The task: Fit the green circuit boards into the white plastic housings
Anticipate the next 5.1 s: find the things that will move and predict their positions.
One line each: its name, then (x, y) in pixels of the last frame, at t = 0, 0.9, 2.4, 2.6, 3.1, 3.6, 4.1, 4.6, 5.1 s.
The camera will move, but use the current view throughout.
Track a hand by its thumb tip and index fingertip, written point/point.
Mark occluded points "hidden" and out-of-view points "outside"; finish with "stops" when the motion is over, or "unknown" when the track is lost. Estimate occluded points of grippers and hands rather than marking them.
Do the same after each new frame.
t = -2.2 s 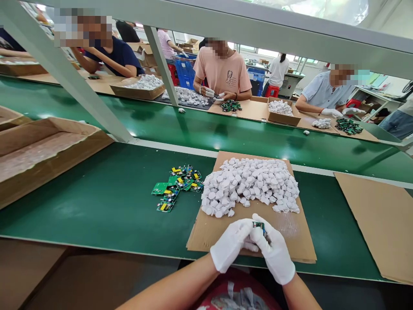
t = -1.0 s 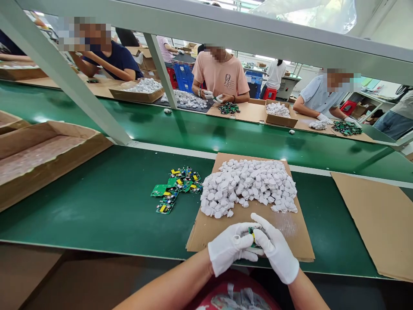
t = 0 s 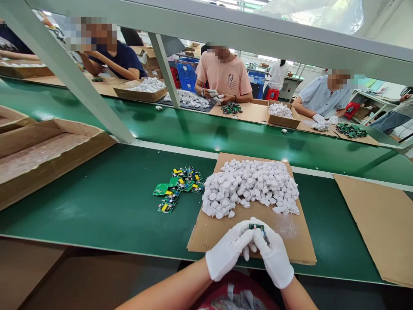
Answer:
green circuit board: (257, 228) (257, 227) hidden (177, 142) stops
white plastic housing: (255, 236) (255, 236) hidden (177, 139) stops
green circuit board: (198, 187) (198, 187) (198, 187) (198, 187) (197, 185) (214, 204) (237, 225) (240, 233) (241, 229)
right hand: (255, 230)/(249, 218) (255, 230)/(249, 220) (266, 214)/(265, 203) (264, 215)/(264, 203) (263, 218)/(260, 208) (247, 212)/(244, 203) (260, 217)/(260, 212) (252, 254)/(256, 221) (260, 242)/(259, 218)

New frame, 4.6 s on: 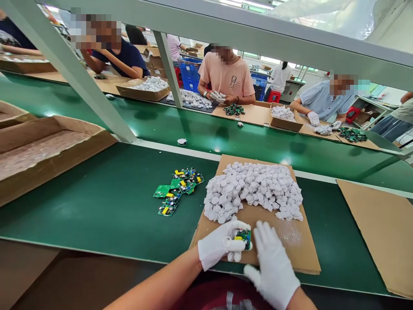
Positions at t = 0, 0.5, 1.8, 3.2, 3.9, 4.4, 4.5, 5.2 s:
green circuit board: (243, 239) (244, 235) (257, 230) (258, 234) (265, 246) (261, 245) (262, 243) (265, 236)
white plastic housing: hidden hidden (265, 233) (260, 243) (269, 243) (267, 246) (267, 242) (262, 242)
left hand: (247, 248)/(250, 231) (249, 246)/(251, 227) (268, 240)/(269, 238) (273, 247)/(268, 248) (264, 245)/(273, 242) (265, 249)/(271, 237) (266, 247)/(270, 239) (267, 238)/(268, 248)
right hand: (254, 260)/(258, 226) (263, 249)/(262, 223) (268, 241)/(262, 229) (267, 252)/(261, 228) (270, 237)/(262, 220) (264, 242)/(261, 219) (265, 238)/(261, 220) (259, 245)/(259, 223)

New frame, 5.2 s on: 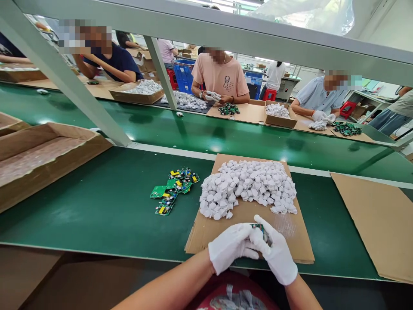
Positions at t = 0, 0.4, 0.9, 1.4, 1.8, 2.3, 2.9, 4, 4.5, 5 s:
green circuit board: (259, 229) (257, 232) (257, 231) (254, 232) (254, 230) (252, 228) (252, 222) (218, 140) (146, 139) (146, 139)
white plastic housing: (256, 235) (255, 239) (256, 238) (253, 239) (254, 237) (251, 235) (251, 229) (216, 138) (145, 137) (145, 137)
left hand: (260, 231)/(261, 241) (262, 239)/(262, 238) (258, 233)/(262, 239) (260, 235)/(262, 239) (257, 233)/(258, 243) (257, 241)/(260, 239) (256, 238)/(260, 233) (225, 149)/(224, 148) (205, 164)/(206, 161) (196, 178)/(197, 170)
right hand: (254, 238)/(254, 218) (255, 231)/(250, 220) (250, 238)/(252, 217) (256, 232)/(251, 217) (249, 241)/(251, 218) (255, 232)/(251, 217) (254, 228)/(250, 214) (251, 220)/(254, 202) (253, 217)/(255, 201) (258, 218)/(255, 204)

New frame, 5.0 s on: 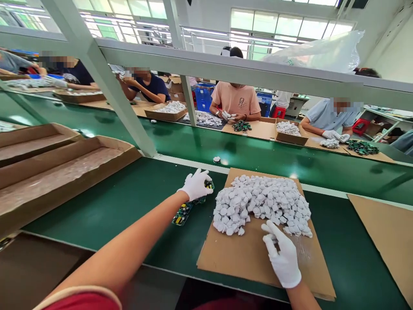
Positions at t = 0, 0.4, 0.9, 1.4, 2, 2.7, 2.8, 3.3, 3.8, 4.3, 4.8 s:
green circuit board: (209, 185) (214, 200) (210, 211) (215, 215) (208, 217) (224, 226) (226, 229) (253, 242) (259, 244) stops
left hand: (210, 191)/(211, 182) (219, 204)/(218, 185) (213, 209)/(219, 199) (217, 213)/(223, 204) (211, 204)/(211, 213) (228, 213)/(226, 220) (230, 217)/(228, 223) (263, 235)/(259, 237) (270, 241)/(261, 240) (269, 242)/(261, 240) (265, 239)/(265, 235)
right hand: (270, 237)/(268, 221) (237, 236)/(233, 220) (233, 238)/(231, 227) (271, 230)/(271, 229) (221, 235)/(215, 221) (250, 241)/(239, 227) (249, 239)/(242, 232) (275, 245)/(273, 237) (292, 237)/(288, 230) (301, 231)/(298, 228) (306, 249)/(303, 241)

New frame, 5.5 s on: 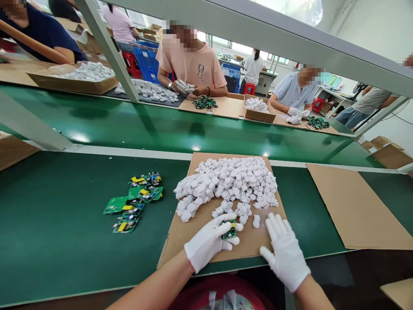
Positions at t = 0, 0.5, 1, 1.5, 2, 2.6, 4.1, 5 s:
green circuit board: (228, 229) (229, 229) (239, 229) (246, 227) (239, 227) (242, 224) stops
white plastic housing: hidden hidden (276, 223) (251, 240) (255, 225) (250, 229) (243, 232) (243, 232)
left hand: (234, 223)/(236, 216) (232, 218)/(236, 216) (244, 236)/(243, 221) (243, 227)/(247, 218) (245, 235)/(244, 220) (246, 230)/(246, 217) (244, 226)/(245, 237) (240, 231)/(248, 230)
right hand: (266, 242)/(269, 217) (268, 239)/(271, 215) (275, 225)/(279, 213) (256, 241)/(248, 261) (259, 225)/(259, 218) (253, 233)/(251, 227) (244, 241)/(246, 215) (244, 229)/(242, 211)

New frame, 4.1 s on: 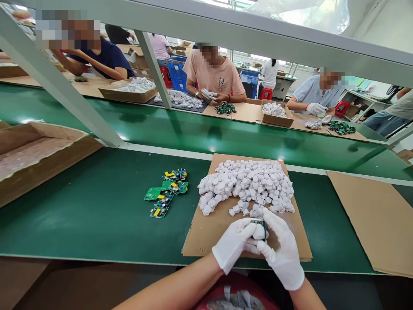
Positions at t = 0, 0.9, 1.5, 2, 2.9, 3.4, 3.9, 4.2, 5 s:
green circuit board: (260, 226) (258, 226) (255, 236) (255, 237) (254, 227) (255, 230) (214, 151) (212, 141) (190, 145)
white plastic housing: (259, 232) (259, 232) (261, 237) (260, 237) (254, 235) (253, 236) (215, 155) (213, 143) (190, 142)
left hand: (261, 226)/(261, 237) (257, 229)/(263, 231) (255, 236)/(261, 235) (259, 240)/(266, 227) (256, 227)/(265, 231) (265, 245)/(267, 235) (222, 157)/(216, 149) (219, 143)/(215, 142) (177, 197)/(187, 181)
right hand: (259, 240)/(263, 215) (260, 230)/(258, 212) (256, 237)/(255, 215) (260, 230)/(255, 213) (259, 230)/(248, 222) (254, 233)/(246, 224) (268, 226)/(269, 216) (270, 226)/(268, 218) (272, 237)/(279, 217)

